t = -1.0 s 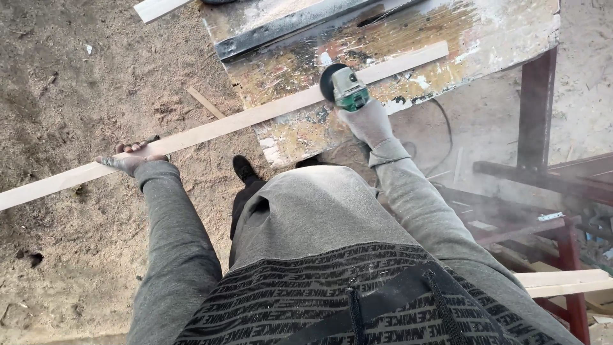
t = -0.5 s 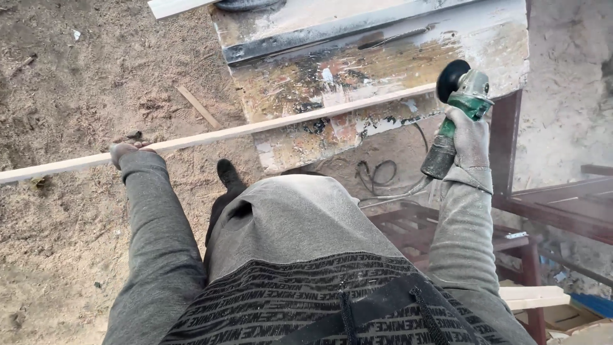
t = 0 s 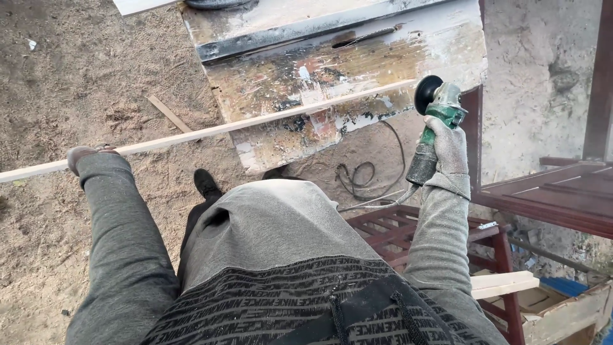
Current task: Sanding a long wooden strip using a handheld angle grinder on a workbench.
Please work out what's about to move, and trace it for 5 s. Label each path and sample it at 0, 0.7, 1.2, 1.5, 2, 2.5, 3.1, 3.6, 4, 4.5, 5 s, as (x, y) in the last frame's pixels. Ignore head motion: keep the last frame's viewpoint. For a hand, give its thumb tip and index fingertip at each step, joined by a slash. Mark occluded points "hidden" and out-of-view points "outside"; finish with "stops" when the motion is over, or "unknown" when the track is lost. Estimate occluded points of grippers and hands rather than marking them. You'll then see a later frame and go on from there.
long pale wooden strip: (203, 133) (201, 123) (223, 123) (227, 111) (227, 121) (227, 117) (230, 111) (271, 104) (290, 101) (320, 84) (335, 83)
green angle grinder: (438, 120) (430, 110) (372, 101) (333, 98) (370, 93) (358, 100) (363, 97) (322, 106) (304, 106) (345, 88) (366, 91)
left hand: (75, 160)/(83, 154) (78, 142)/(96, 139) (139, 128)/(146, 124) (63, 138)/(65, 135) (84, 142)/(89, 137) (87, 144)/(88, 140) (80, 136)/(84, 133) (124, 129)/(128, 128) (115, 132)/(116, 135) (134, 119)/(138, 121) (120, 115)/(124, 121)
right hand: (425, 117)/(426, 125) (417, 115)/(418, 119) (359, 112)/(367, 110) (323, 118)/(326, 120) (352, 106)/(361, 108) (342, 115)/(349, 114) (348, 116)/(355, 115) (314, 125)/(321, 121) (297, 124)/(302, 120) (329, 108)/(337, 108) (347, 106)/(353, 105)

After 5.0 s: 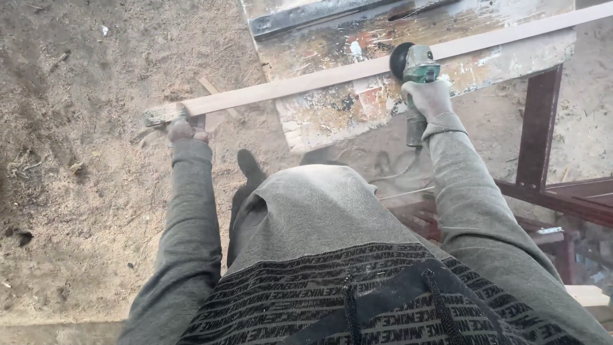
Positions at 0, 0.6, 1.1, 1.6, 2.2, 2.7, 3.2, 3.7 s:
long pale wooden strip: (385, 65) (411, 63) (424, 56) (415, 62) (415, 65) (356, 83) (291, 104) (295, 95)
green angle grinder: (420, 75) (414, 75) (407, 80) (342, 92) (333, 97) (382, 88) (460, 84) (395, 83)
left hand: (178, 98)/(181, 104) (221, 107)/(207, 115) (234, 103)/(215, 103) (225, 102)/(221, 100) (208, 116)/(203, 121) (148, 126)/(157, 121) (102, 139)/(114, 133) (193, 101)/(202, 98)
right hand: (397, 91)/(404, 90) (396, 92)/(403, 91) (389, 100)/(395, 99) (334, 112)/(343, 108) (324, 116)/(335, 112) (375, 108)/(377, 100) (443, 100)/(446, 104) (386, 100)/(392, 97)

